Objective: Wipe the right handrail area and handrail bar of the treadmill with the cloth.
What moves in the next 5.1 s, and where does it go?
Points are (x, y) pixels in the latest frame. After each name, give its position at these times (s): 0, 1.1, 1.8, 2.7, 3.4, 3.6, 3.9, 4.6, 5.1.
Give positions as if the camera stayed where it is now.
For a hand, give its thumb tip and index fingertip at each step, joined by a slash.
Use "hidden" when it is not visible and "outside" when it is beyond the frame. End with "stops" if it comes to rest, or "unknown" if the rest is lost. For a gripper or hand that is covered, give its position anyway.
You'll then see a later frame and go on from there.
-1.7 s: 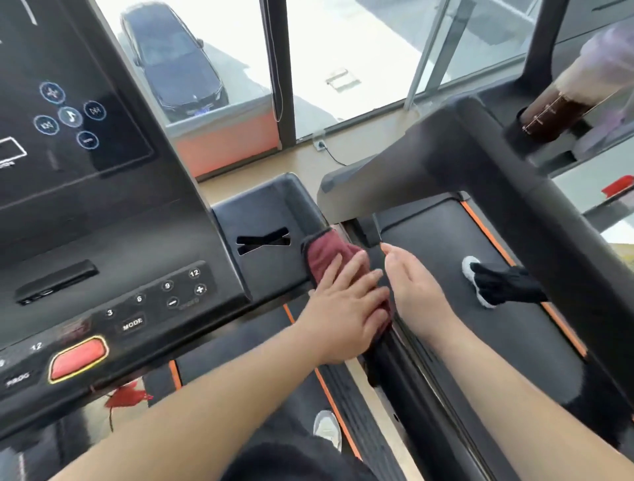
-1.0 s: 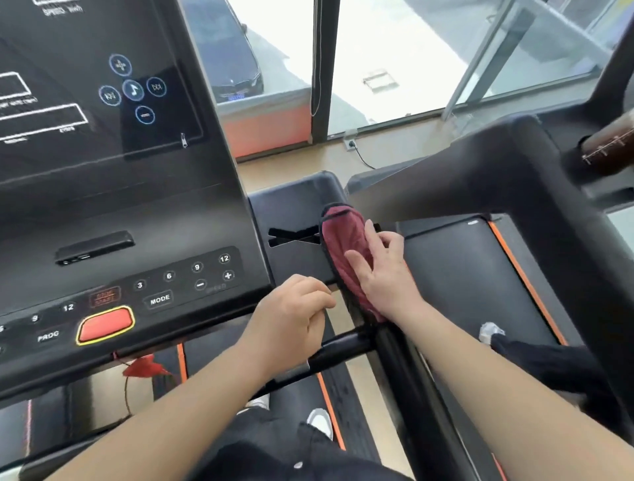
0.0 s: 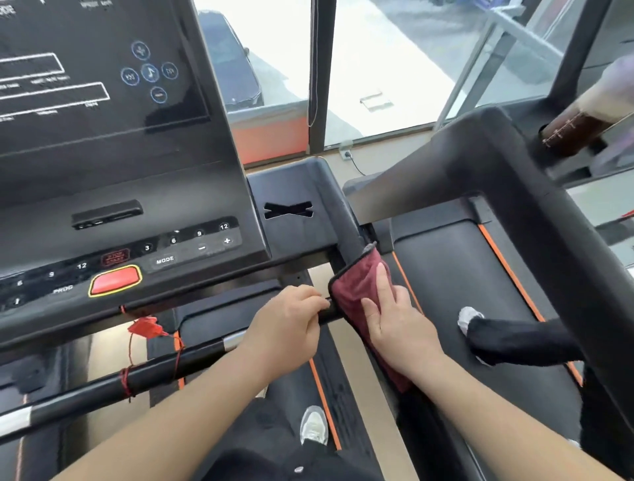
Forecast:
maroon and dark gray cloth: (365, 303) (380, 323) (436, 426) outside outside outside (414, 391) (349, 271) (429, 455)
left hand: (310, 316)/(326, 308) (340, 386)/(357, 367) (472, 474)/(457, 442) outside outside outside (374, 398)/(386, 398) (332, 403)/(337, 394) (394, 472)/(383, 435)
right hand: (366, 300)/(380, 264) (378, 320)/(397, 288) outside outside outside outside (407, 390)/(442, 376) (347, 282)/(370, 245) (423, 476)/(444, 411)

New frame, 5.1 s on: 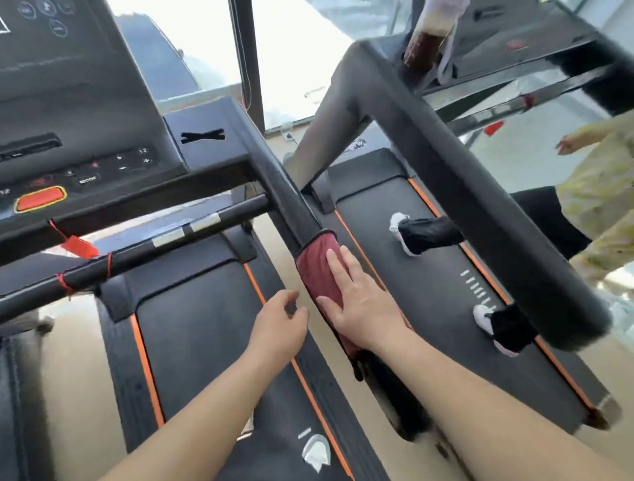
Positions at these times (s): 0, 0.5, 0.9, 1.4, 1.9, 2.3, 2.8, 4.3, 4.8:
maroon and dark gray cloth: (324, 283) (374, 356) (333, 323) (326, 257) (278, 185) (347, 309) (468, 429) (216, 104) (274, 176)
left hand: (303, 305)/(297, 289) (395, 365)/(366, 363) (298, 271)/(303, 281) (345, 286)/(352, 267) (312, 202)/(317, 208) (412, 335)/(396, 344) (471, 365)/(454, 401) (253, 106)/(257, 114) (306, 194)/(309, 201)
right hand: (321, 297)/(332, 250) (388, 377)/(391, 338) (387, 292)/(382, 283) (378, 253)/(370, 248) (385, 264)/(381, 282) (446, 322)/(424, 331) (471, 327)/(448, 337) (301, 145)/(295, 150) (344, 201)/(336, 209)

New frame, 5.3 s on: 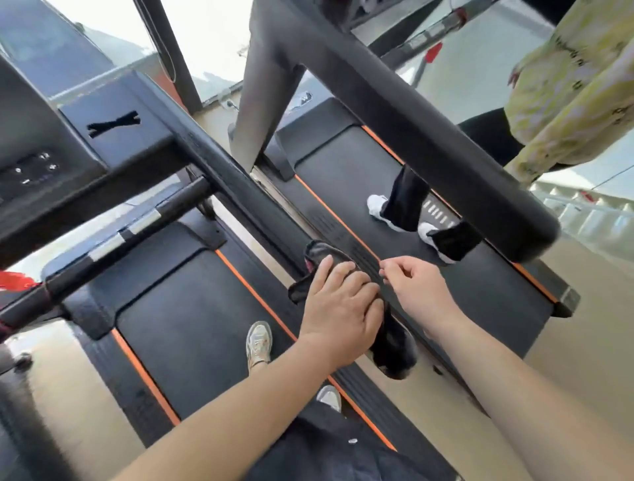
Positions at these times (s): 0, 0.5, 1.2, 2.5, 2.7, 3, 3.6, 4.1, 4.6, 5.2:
maroon and dark gray cloth: (322, 270) (379, 390) (217, 189) (267, 172) (252, 175) (165, 107) (157, 100) (252, 195) (386, 338) (405, 395)
left hand: (376, 299)/(371, 297) (368, 329)/(373, 335) (243, 181)/(209, 183) (267, 142)/(267, 145) (292, 196)/(283, 197) (211, 121)/(222, 136) (204, 110)/(210, 134) (308, 220)/(305, 229) (454, 376)/(442, 388) (290, 283)/(301, 276)
right hand: (387, 263)/(382, 276) (374, 256)/(372, 271) (323, 214)/(330, 233) (341, 207)/(329, 231) (303, 171)/(299, 197) (255, 136)/(262, 166) (266, 147)/(278, 170) (349, 213)/(341, 234) (450, 326)/(430, 336) (455, 375)/(444, 387)

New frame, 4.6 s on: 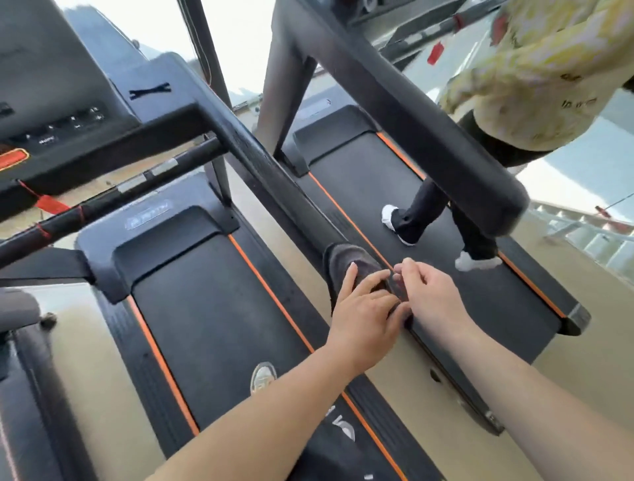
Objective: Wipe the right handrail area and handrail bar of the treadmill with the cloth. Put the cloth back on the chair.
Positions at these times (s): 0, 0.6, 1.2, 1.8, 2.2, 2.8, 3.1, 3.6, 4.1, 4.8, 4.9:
maroon and dark gray cloth: (353, 270) (365, 321) (379, 376) (334, 406) (431, 433) outside outside outside outside outside outside
left hand: (406, 300)/(400, 320) (273, 210)/(286, 213) (329, 324)/(346, 328) (317, 351)/(330, 367) (452, 460)/(458, 431) outside outside outside outside outside outside
right hand: (408, 260)/(392, 272) (404, 295)/(395, 307) (410, 323)/(406, 334) (379, 348)/(369, 359) (444, 402)/(432, 416) outside outside outside outside outside outside

